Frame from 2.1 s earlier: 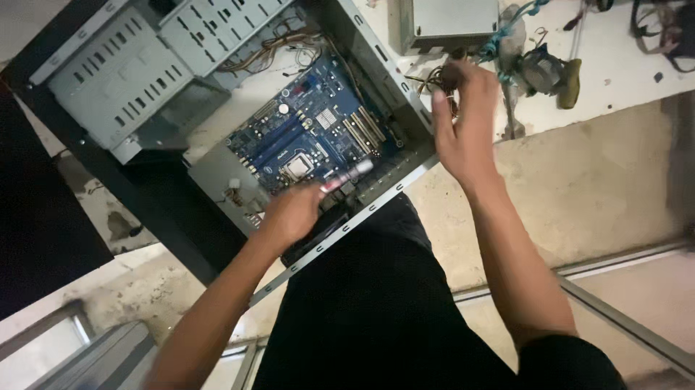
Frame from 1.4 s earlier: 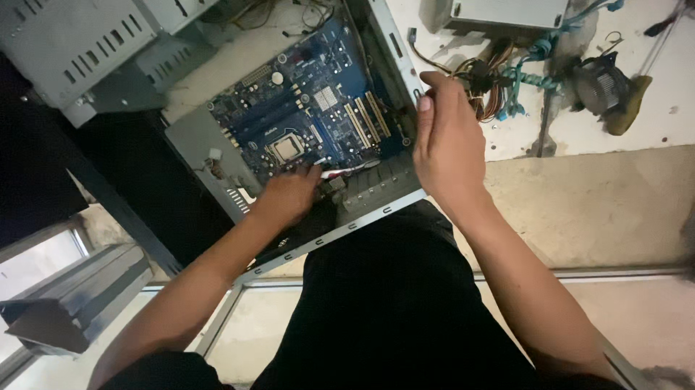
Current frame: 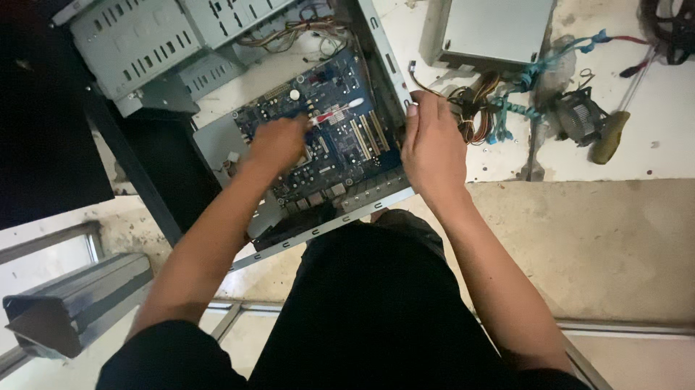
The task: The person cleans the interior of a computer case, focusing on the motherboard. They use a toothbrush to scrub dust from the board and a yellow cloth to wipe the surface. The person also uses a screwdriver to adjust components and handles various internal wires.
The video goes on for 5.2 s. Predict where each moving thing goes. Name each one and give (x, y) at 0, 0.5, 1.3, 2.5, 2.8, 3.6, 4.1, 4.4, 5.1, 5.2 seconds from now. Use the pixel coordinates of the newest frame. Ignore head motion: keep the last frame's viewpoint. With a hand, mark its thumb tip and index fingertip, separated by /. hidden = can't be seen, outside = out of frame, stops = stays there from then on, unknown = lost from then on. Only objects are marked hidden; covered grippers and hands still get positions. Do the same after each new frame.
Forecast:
red and white toothbrush: (329, 114) (340, 112) (340, 109) (340, 78) (342, 76) (321, 121) (309, 117) (293, 113) (297, 104) (301, 108)
left hand: (303, 131)/(304, 130) (316, 129)/(315, 134) (327, 135)/(324, 141) (337, 97)/(338, 107) (345, 112)/(341, 111) (308, 147)/(307, 150) (288, 140)/(291, 142) (269, 132)/(275, 140) (280, 126)/(285, 126) (286, 131)/(289, 132)

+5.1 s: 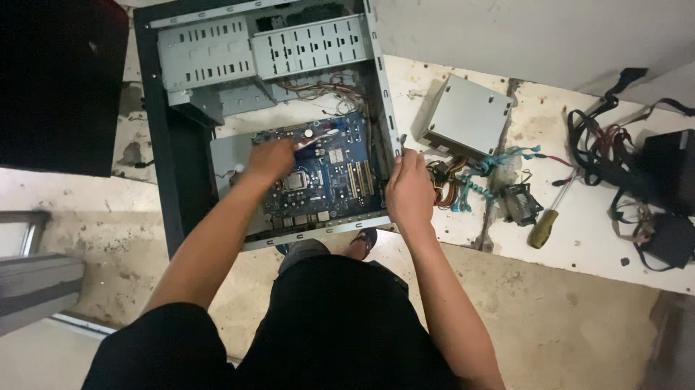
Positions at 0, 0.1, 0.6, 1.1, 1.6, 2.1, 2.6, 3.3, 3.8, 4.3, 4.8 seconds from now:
red and white toothbrush: (309, 141) (311, 145) (323, 148) (288, 146) (302, 143) (305, 135) (318, 132) (330, 126) (246, 152) (257, 160) (281, 156)
left hand: (290, 153)/(293, 156) (294, 158)/(295, 162) (304, 166)/(304, 170) (268, 158)/(269, 163) (284, 166)/(286, 168) (297, 152)/(296, 160) (305, 149)/(304, 153) (320, 149)/(317, 151) (233, 163)/(236, 171) (244, 176)/(246, 181) (258, 170)/(256, 172)

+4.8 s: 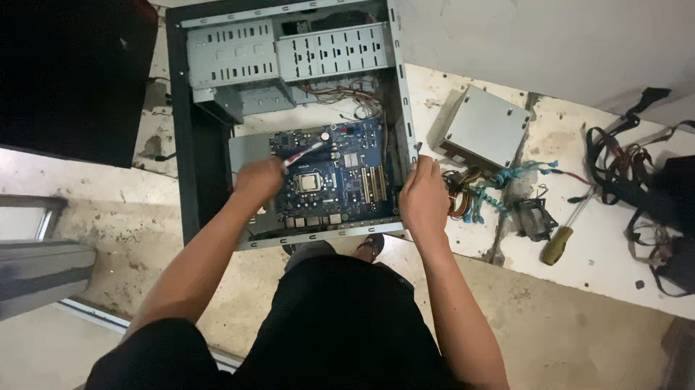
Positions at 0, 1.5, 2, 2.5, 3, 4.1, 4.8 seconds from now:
red and white toothbrush: (298, 157) (293, 163) (282, 158) (281, 163) (296, 158) (299, 114) (302, 136)
left hand: (274, 170)/(272, 171) (274, 174)/(274, 178) (263, 169)/(269, 167) (263, 170)/(264, 174) (275, 167)/(276, 170) (285, 124)/(284, 132) (295, 138)/(295, 144)

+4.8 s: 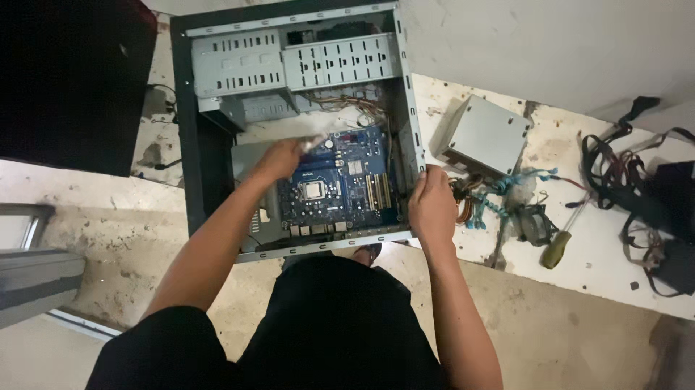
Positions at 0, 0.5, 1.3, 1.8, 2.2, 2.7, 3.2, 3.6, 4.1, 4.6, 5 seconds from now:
red and white toothbrush: (309, 145) (330, 150) (346, 180) (328, 130) (431, 174) (476, 225) (482, 210) (479, 215) stops
yellow-handled screwdriver: (565, 232) (565, 232) (565, 232) (565, 232) (565, 232) (565, 232) (565, 232) (565, 232) (562, 233) (560, 235) (568, 268)
left hand: (301, 147)/(301, 152) (314, 154)/(311, 167) (337, 182)/(328, 179) (323, 152)/(322, 143) (413, 205)/(396, 208) (321, 184)/(319, 199) (373, 183)/(362, 154) (402, 92)/(458, 64) (261, 93)/(266, 53) (156, 202)/(133, 196) (162, 197)/(154, 184)
right hand: (426, 177)/(424, 171) (427, 175)/(426, 168) (429, 177)/(426, 172) (425, 177)/(425, 173) (422, 199)/(418, 192) (481, 237)/(488, 234) (490, 229)/(513, 218) (450, 91)/(459, 79) (580, 202)/(595, 186) (545, 247)/(560, 248) (586, 267)/(576, 266)

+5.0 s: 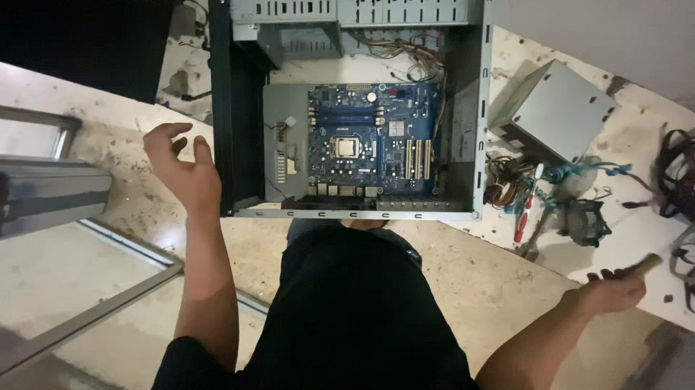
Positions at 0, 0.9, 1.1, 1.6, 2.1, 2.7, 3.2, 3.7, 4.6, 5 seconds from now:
yellow-handled screwdriver: (614, 275) (434, 121) (419, 79) (394, 64) (403, 64) (397, 65) (396, 65) (399, 67) (390, 58) (339, 49)
left hand: (197, 141)/(189, 126) (283, 86)/(284, 77) (287, 89)/(290, 84) (293, 108)/(297, 106) (292, 107)/(297, 104) (294, 105)/(297, 102) (294, 106)/(297, 104) (293, 107)/(298, 103) (291, 107)/(297, 103) (292, 107)/(296, 93)
right hand: (634, 278)/(622, 274) (464, 138)/(497, 126) (437, 85)/(457, 62) (410, 55)/(428, 36) (418, 56)/(435, 38) (410, 59)/(426, 38) (407, 63)/(421, 39) (406, 60)/(427, 43) (385, 41)/(396, 35) (350, 35)/(355, 32)

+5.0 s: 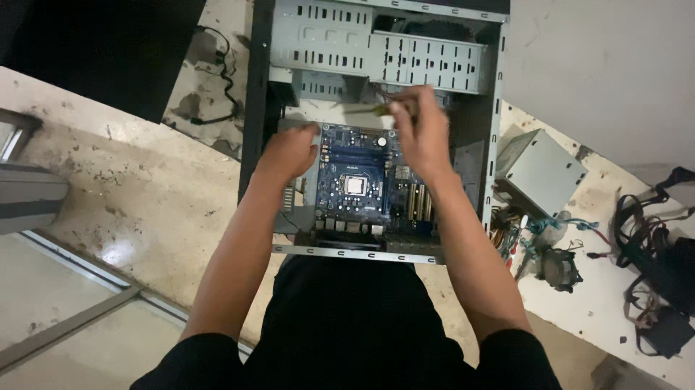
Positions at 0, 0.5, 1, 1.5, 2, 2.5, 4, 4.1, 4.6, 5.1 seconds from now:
yellow-handled screwdriver: (381, 109) (344, 114) (337, 116) (324, 110) (311, 112) (315, 109) (328, 117) (324, 113) stops
left hand: (314, 147)/(317, 134) (314, 139)/(321, 118) (315, 141)/(321, 118) (317, 132)/(317, 112) (319, 121)/(317, 108) (324, 122)/(311, 77) (344, 115)/(342, 85) (341, 115)/(339, 88) (340, 121)/(336, 91) (331, 123)/(334, 92)
right hand: (393, 99)/(397, 97) (345, 104)/(350, 100) (334, 114)/(340, 104) (309, 107)/(320, 100) (300, 98)/(301, 86) (300, 103)/(302, 88) (323, 112)/(320, 102) (315, 117)/(309, 104) (324, 111)/(323, 102) (323, 111)/(310, 102)

